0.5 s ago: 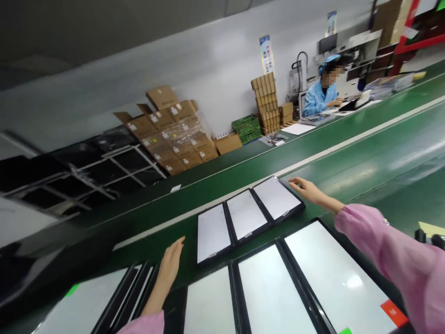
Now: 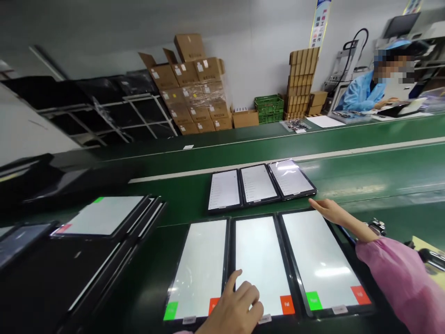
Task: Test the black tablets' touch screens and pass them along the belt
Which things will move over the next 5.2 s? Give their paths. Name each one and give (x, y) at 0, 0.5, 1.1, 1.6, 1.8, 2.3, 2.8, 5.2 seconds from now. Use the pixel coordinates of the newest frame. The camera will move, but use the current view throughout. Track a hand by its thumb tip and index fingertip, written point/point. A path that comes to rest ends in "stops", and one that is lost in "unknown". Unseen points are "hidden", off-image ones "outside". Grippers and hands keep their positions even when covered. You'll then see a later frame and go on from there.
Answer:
clear screen film: (322, 260) (322, 260) (322, 260) (302, 213) (304, 214) (306, 212) (304, 200) (320, 326)
left hand: outside/(253, 316) (259, 307)/(263, 329) (310, 263)/(302, 255) (285, 208)/(282, 209) (285, 208)/(283, 210) (287, 208)/(284, 209) (286, 201)/(282, 203) (243, 320)/(241, 327)
right hand: (299, 201)/(310, 210) (320, 313)/(314, 321) (356, 270)/(344, 273) (373, 332)/(373, 282) (373, 333)/(375, 288) (333, 333)/(320, 300) (334, 309)/(325, 301) outside

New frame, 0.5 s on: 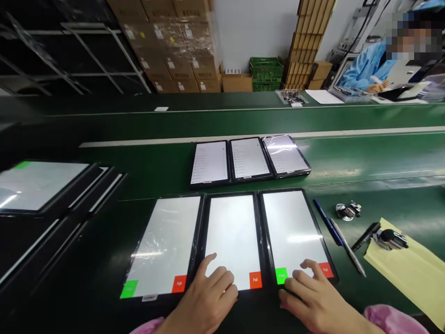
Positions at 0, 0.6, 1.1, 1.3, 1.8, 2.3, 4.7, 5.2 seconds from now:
clear screen film: (296, 234) (296, 234) (283, 194) (285, 195) (287, 194) (288, 181) (284, 291) (296, 280)
left hand: (226, 284)/(228, 302) (284, 242)/(277, 235) (267, 188)/(263, 189) (267, 188)/(264, 190) (269, 188)/(265, 189) (268, 181)/(263, 182) (209, 296)/(206, 301) unknown
right hand: (285, 291)/(279, 295) (329, 255)/(316, 256) (330, 300)/(339, 260) (329, 300)/(339, 265) (295, 307)/(288, 276) (300, 287)/(292, 277) outside outside

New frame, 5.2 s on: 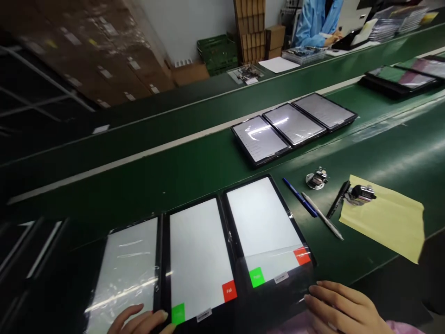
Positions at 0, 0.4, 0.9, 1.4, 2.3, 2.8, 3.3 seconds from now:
clear screen film: (277, 267) (273, 250) (268, 229) stops
clear screen film: (199, 258) (200, 251) (171, 197) (147, 210) hidden hidden (216, 304)

